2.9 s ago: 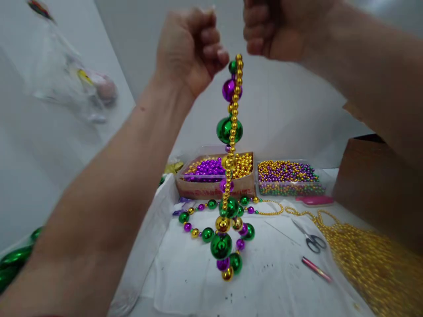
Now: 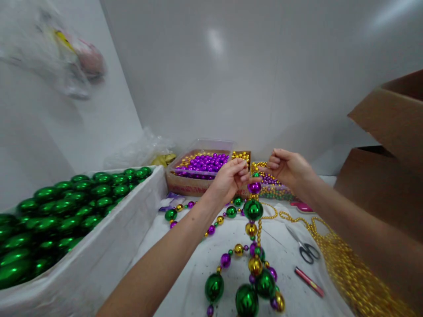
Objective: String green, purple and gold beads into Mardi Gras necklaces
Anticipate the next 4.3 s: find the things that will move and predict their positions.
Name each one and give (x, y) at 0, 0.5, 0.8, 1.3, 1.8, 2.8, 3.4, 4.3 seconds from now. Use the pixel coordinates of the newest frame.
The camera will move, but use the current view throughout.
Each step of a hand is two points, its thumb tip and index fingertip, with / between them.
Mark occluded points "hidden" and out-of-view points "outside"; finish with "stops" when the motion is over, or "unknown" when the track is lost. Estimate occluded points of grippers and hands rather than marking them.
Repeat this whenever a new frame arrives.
green, purple and gold bead necklace: (252, 251) (251, 225) (255, 245) (259, 239) (255, 255) (268, 246) (276, 260) (271, 242)
left hand: (249, 161)/(241, 166) (260, 201)/(259, 210) (258, 217)/(255, 228) (268, 254)/(265, 267) (248, 287)/(245, 305) (297, 249)/(296, 264) (297, 238)/(292, 247) (310, 301)/(302, 310)
right hand: (271, 149)/(281, 154) (260, 183)/(273, 187) (255, 212)/(266, 216) (263, 238)/(274, 252) (258, 273)/(267, 291) (296, 218)/(302, 230) (301, 239)/(308, 256) (294, 246)/(303, 260)

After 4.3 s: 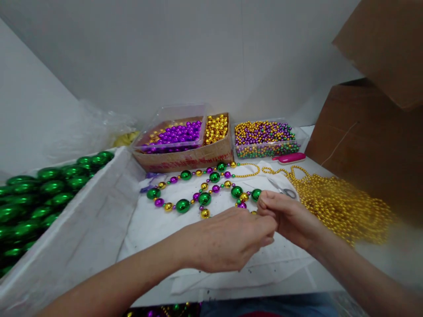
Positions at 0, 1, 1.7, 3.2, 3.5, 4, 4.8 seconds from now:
green, purple and gold bead necklace: (238, 201) (249, 213) (265, 206) (254, 231) (259, 231) (256, 232) (253, 235)
left hand: (272, 244)/(264, 253) (251, 213)/(245, 219) (277, 158)/(269, 171) (247, 282)/(245, 279) (248, 253)/(245, 261) (233, 237)/(239, 245) (214, 242)/(215, 246)
right hand: (262, 199)/(270, 210) (277, 255)/(271, 269) (315, 185)/(313, 200) (257, 309)/outside (265, 314)/(264, 316) (242, 238)/(239, 248) (236, 235)/(241, 242)

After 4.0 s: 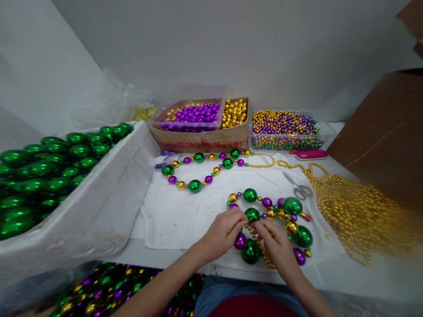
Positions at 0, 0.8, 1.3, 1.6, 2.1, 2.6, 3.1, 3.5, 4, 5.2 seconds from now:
green, purple and gold bead necklace: (271, 220) (266, 223) (269, 224) (271, 229) stops
left hand: (247, 221)/(252, 230) (225, 222)/(225, 226) (241, 231)/(245, 229) (258, 239)/(254, 241) (258, 226)/(256, 235) (257, 227)/(258, 235) (257, 227)/(258, 233) (252, 225)/(249, 219) (260, 237)/(257, 242) (265, 248)/(269, 241)
right hand: (256, 223)/(251, 232) (249, 220)/(252, 227) (252, 224)/(253, 231) (254, 224)/(255, 233) (258, 237)/(256, 234) (265, 231)/(263, 227) (259, 234)/(254, 238) (258, 238)/(256, 247) (263, 237)/(264, 241) (269, 244)/(271, 248)

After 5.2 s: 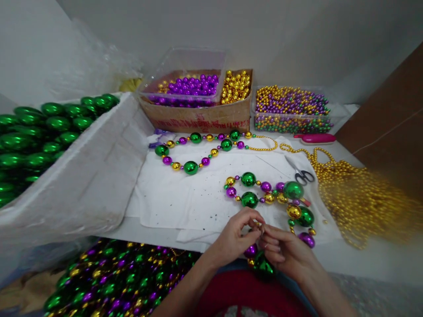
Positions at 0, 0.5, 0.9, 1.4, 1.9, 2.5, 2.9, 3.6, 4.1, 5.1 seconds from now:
left hand: (261, 233)/(265, 227) (261, 220)/(258, 226) (260, 213)/(259, 222) (261, 223)/(261, 230) (264, 220)/(264, 227) (257, 216)/(256, 220) (260, 223)/(258, 225) (256, 221)/(251, 223) (251, 214)/(252, 216) (242, 216)/(243, 220)
right hand: (265, 229)/(267, 233) (261, 224)/(262, 232) (259, 223)/(260, 232) (261, 222)/(264, 230) (264, 218)/(269, 225) (265, 220)/(266, 229) (265, 236)/(257, 229) (255, 225)/(253, 226) (253, 227)/(252, 231) (261, 220)/(261, 226)

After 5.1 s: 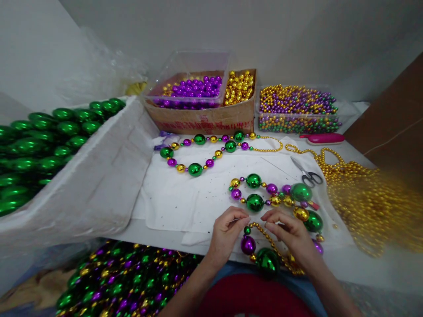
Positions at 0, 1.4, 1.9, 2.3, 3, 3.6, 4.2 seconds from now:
left hand: (248, 219)/(249, 224) (232, 222)/(229, 236) (234, 221)/(231, 232) (238, 218)/(238, 230) (251, 222)/(250, 227) (253, 228)/(251, 227) (247, 224)/(253, 223)
right hand: (267, 224)/(268, 230) (273, 226)/(280, 239) (271, 226)/(277, 237) (266, 225)/(272, 236) (257, 222)/(258, 230) (260, 224)/(254, 221) (251, 230)/(253, 236)

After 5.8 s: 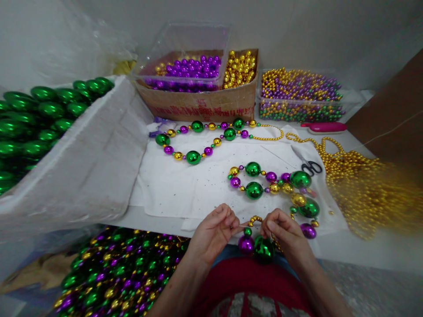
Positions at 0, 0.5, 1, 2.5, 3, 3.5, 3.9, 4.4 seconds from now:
green, purple and gold bead necklace: (274, 203) (274, 204) (276, 204) (215, 36) outside (147, 14) (202, 109) (242, 183)
left hand: (230, 210)/(225, 220) (231, 212)/(225, 221) (250, 212)/(249, 217) (242, 136)/(234, 99) unknown
right hand: (270, 222)/(271, 231) (268, 221)/(270, 231) (267, 214)/(271, 221) unknown

